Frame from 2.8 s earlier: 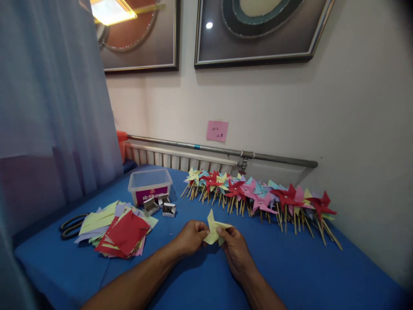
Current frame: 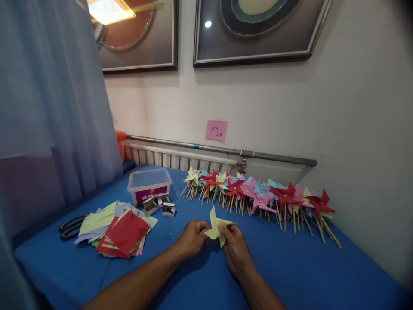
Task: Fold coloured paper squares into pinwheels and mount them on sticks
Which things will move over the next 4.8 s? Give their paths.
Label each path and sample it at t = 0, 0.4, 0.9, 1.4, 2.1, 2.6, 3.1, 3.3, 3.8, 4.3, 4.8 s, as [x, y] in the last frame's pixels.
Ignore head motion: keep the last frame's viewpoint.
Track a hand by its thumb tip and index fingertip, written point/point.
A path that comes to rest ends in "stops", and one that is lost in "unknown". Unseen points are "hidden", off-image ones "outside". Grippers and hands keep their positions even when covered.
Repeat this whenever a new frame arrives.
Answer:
yellow paper pinwheel on a stick: [217, 227] [224, 225] [224, 227] [206, 205] [225, 188] [227, 194] [233, 202] [233, 201] [226, 191] [231, 197] [233, 197]
left hand: [212, 231]/[210, 236] [209, 235]/[209, 238] [205, 236]/[208, 240] [195, 220]/[196, 226] [219, 202]/[221, 205] [222, 205]/[221, 208] [223, 209]/[222, 212] [223, 209]/[222, 211] [222, 205]/[222, 207] [225, 207]/[226, 210] [221, 209]/[220, 212]
right hand: [218, 222]/[219, 222] [224, 219]/[226, 221] [223, 219]/[225, 221] [225, 218]/[223, 225] [210, 228]/[208, 235] [212, 226]/[209, 234] [212, 227]/[208, 234] [212, 227]/[208, 235] [211, 228]/[208, 235] [217, 225]/[214, 235] [218, 225]/[215, 234]

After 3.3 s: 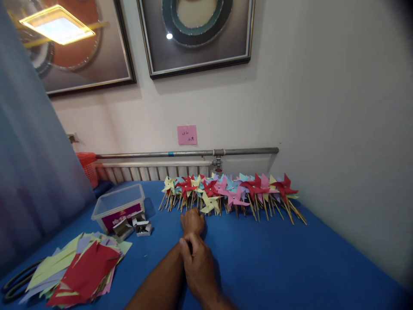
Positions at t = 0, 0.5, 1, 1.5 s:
yellow paper pinwheel on a stick: [210, 203] [202, 194] [208, 199] [208, 200]

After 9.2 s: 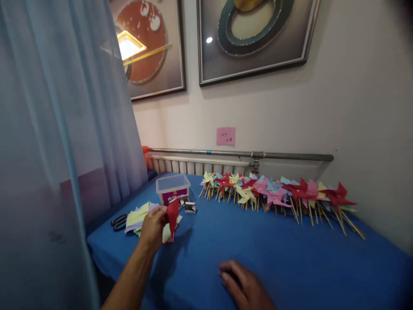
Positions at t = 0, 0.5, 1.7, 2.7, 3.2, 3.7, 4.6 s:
red pinwheel paper: [173, 216] [225, 209] [234, 214] stops
left hand: [169, 208]/[169, 210] [214, 203]/[212, 204] [222, 221]/[230, 217] [227, 222]/[232, 225] [225, 217]/[228, 221] [224, 217]/[225, 221] [218, 208]/[219, 212]
right hand: [216, 263]/[214, 267] [234, 210]/[225, 208] [236, 210]/[232, 208] [233, 211]/[231, 210] [232, 212]/[231, 209] [229, 212]/[227, 210] [230, 213]/[230, 213]

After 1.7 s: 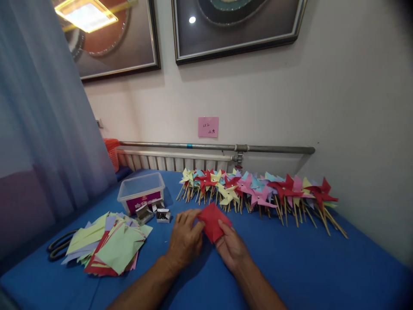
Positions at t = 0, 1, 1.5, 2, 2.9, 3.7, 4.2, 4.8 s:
red pinwheel paper: [214, 221] [214, 224] [213, 223] [211, 223] [212, 222] [208, 237] [205, 244] [205, 243]
left hand: [199, 231]/[208, 227] [205, 233]/[210, 235] [202, 227]/[206, 231] [201, 225]/[202, 231] [194, 216]/[195, 220] [197, 236]/[198, 234] [195, 246]/[199, 242] [203, 243]/[199, 242]
right hand: [216, 217]/[212, 214] [212, 219]/[211, 216] [210, 221]/[209, 216] [206, 222]/[205, 218] [208, 221]/[209, 220] [203, 235]/[200, 224] [203, 243]/[200, 235] [197, 241]/[202, 236]

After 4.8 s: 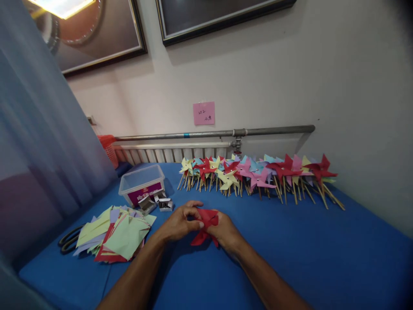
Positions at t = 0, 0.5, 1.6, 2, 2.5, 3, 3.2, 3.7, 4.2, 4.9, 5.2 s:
red pinwheel paper: [206, 226] [205, 224] [208, 217] [208, 218] [207, 218] [208, 218] [208, 215] stops
left hand: [205, 226]/[201, 226] [202, 227]/[199, 227] [202, 216]/[200, 218] [202, 217]/[201, 220] [201, 218]/[199, 216] [202, 217]/[200, 207] [205, 215]/[198, 200] [207, 216]/[202, 214] stops
right hand: [199, 225]/[204, 220] [198, 223]/[202, 220] [206, 218]/[207, 209] [204, 218]/[205, 212] [203, 218]/[202, 210] [204, 217]/[204, 210] [206, 214]/[206, 208] [207, 215]/[206, 211] [205, 215]/[206, 208] stops

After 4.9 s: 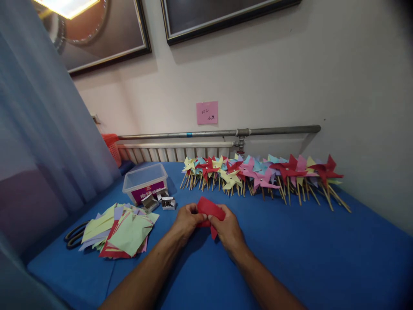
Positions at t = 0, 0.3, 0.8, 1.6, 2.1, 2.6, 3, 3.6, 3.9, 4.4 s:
red pinwheel paper: [210, 214] [209, 214] [205, 218] [213, 216] [213, 215] [214, 214] [210, 214] [207, 214] [204, 211] [202, 211]
left hand: [211, 217]/[202, 213] [211, 217]/[204, 212] [199, 206]/[198, 207] [205, 212]/[209, 213] [204, 211]/[209, 215] [203, 211]/[211, 212] [209, 215]/[204, 213] [207, 212]/[206, 212] [201, 209]/[201, 210] [201, 209]/[200, 210]

